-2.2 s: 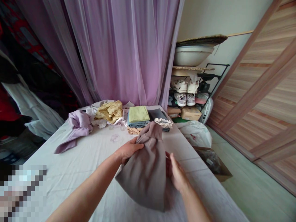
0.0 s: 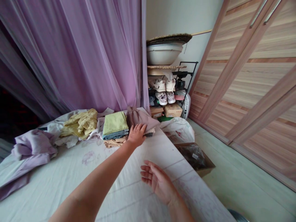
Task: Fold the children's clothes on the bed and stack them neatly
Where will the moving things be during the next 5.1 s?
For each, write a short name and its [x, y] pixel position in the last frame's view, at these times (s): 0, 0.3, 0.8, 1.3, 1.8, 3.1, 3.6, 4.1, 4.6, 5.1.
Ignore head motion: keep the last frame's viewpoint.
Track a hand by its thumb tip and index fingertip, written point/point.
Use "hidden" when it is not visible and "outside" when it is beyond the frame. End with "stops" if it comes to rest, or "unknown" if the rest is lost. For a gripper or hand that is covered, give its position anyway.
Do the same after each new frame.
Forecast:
lilac children's pants: [33, 153] [33, 153] [33, 153] [33, 153] [33, 153] [67, 169] [79, 170] [87, 157] [89, 184] [92, 184]
left hand: [144, 137]/[146, 126] [127, 160]/[131, 152] [115, 177]/[118, 167] [94, 192]/[98, 179] [70, 181]/[68, 173] [80, 174]/[83, 161] [80, 163]/[82, 170] [23, 154]/[31, 155] [75, 198]/outside [69, 182]/[68, 183]
right hand: [152, 166]/[146, 163] [151, 166]/[146, 163] [150, 170]/[145, 167] [136, 175]/[138, 169] [110, 176]/[115, 172] [116, 169]/[117, 164] [106, 181]/[106, 176] [141, 157]/[141, 153] [143, 154]/[146, 149] [140, 156]/[142, 150]

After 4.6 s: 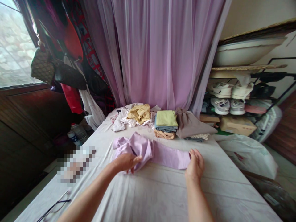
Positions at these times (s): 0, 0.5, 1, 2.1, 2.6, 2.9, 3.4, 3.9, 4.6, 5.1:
lilac children's pants: [147, 151] [146, 154] [149, 156] [150, 161] [160, 177] [152, 182] [152, 175] [146, 169] [148, 167] [147, 166]
left hand: [141, 154]/[135, 168] [134, 145]/[132, 145] [172, 180]/[170, 177] [148, 179]/[147, 171] [148, 191]/[142, 185] [131, 166]/[127, 176] [126, 155]/[122, 154] [117, 148]/[117, 144] [119, 148]/[116, 141] [118, 151]/[113, 140]
right hand: [192, 151]/[194, 149] [187, 152]/[188, 148] [185, 151]/[182, 148] [153, 158]/[153, 163] [213, 174]/[215, 164] [234, 181]/[250, 177] [180, 156]/[182, 152] [202, 148]/[200, 145] [205, 155]/[202, 148] [197, 144]/[200, 143]

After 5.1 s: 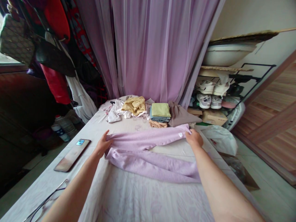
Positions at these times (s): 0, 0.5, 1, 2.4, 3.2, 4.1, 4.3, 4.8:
lilac children's pants: [144, 152] [145, 152] [146, 153] [143, 152] [148, 146] [146, 146] [143, 147] [146, 146]
left hand: [115, 141]/[109, 131] [112, 141]/[113, 140] [113, 157]/[114, 153] [111, 143]/[106, 140] [116, 128]/[115, 126] [133, 166]/[136, 156] [134, 167]/[137, 162] [143, 158]/[142, 159]
right hand: [186, 132]/[188, 132] [180, 146]/[177, 144] [198, 155]/[203, 153] [183, 134]/[187, 136] [191, 137]/[193, 140] [148, 163]/[150, 165] [146, 169]/[147, 172] [164, 152]/[161, 152]

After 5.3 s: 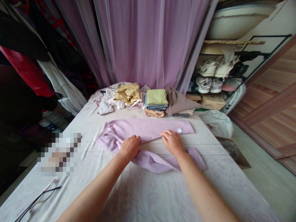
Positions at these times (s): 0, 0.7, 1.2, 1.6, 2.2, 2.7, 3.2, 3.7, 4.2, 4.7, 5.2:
lilac children's pants: [142, 136] [146, 135] [145, 134] [146, 134] [143, 139] [138, 140] [139, 141] [137, 141] [137, 143] [145, 141] [143, 130]
left hand: [136, 144]/[138, 143] [142, 136]/[144, 131] [144, 138]/[142, 128] [145, 137]/[142, 127] [149, 134]/[145, 125] [130, 126]/[127, 120] [126, 127]/[124, 121] [108, 146]/[110, 141] [97, 158]/[101, 154] [95, 137]/[99, 136] [112, 122]/[111, 124]
right hand: [163, 136]/[159, 136] [187, 125]/[191, 125] [185, 121]/[187, 119] [153, 129]/[153, 122] [174, 127]/[174, 122] [175, 127]/[174, 122] [174, 127]/[175, 122] [171, 145]/[168, 140] [174, 165]/[168, 156] [184, 140]/[180, 138] [176, 122]/[175, 120]

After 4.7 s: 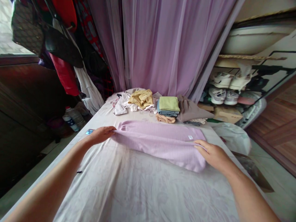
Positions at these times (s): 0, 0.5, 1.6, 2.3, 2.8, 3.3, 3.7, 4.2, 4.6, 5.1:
lilac children's pants: [157, 141] [154, 133] [156, 140] stops
left hand: [113, 132]/[116, 132] [127, 122]/[125, 123] [120, 121]/[116, 126] [135, 141]/[136, 137] [136, 143]/[137, 137] [137, 142]/[138, 138] [138, 146]/[139, 139] [138, 147]/[139, 137] [143, 152]/[148, 149] [150, 161]/[148, 153]
right hand: [196, 146]/[192, 144] [187, 128]/[186, 126] [198, 133]/[198, 134] [154, 157]/[151, 160] [148, 154]/[147, 152] [146, 159]/[143, 161] [148, 162]/[144, 163] [144, 159]/[141, 159] [149, 156]/[145, 154] [210, 148]/[210, 146]

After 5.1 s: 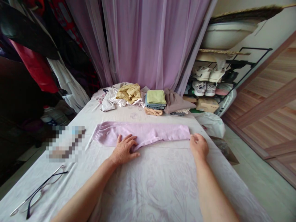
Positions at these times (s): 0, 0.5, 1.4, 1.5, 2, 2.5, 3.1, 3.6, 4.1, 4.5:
left hand: [139, 153]/[137, 147] [137, 149]/[136, 146] [101, 131]/[96, 134] [101, 132]/[97, 132] [99, 130]/[95, 131] [112, 130]/[112, 124] [121, 135]/[119, 127] [121, 135]/[119, 127] [119, 132]/[118, 127] [114, 125]/[115, 121]
right hand: [191, 135]/[191, 134] [176, 134]/[174, 134] [183, 130]/[187, 129] [182, 130]/[185, 132] [187, 129]/[189, 131] [171, 134]/[171, 130] [187, 131]/[188, 130] [181, 129]/[185, 131] [185, 126]/[186, 120] [179, 126]/[177, 125]

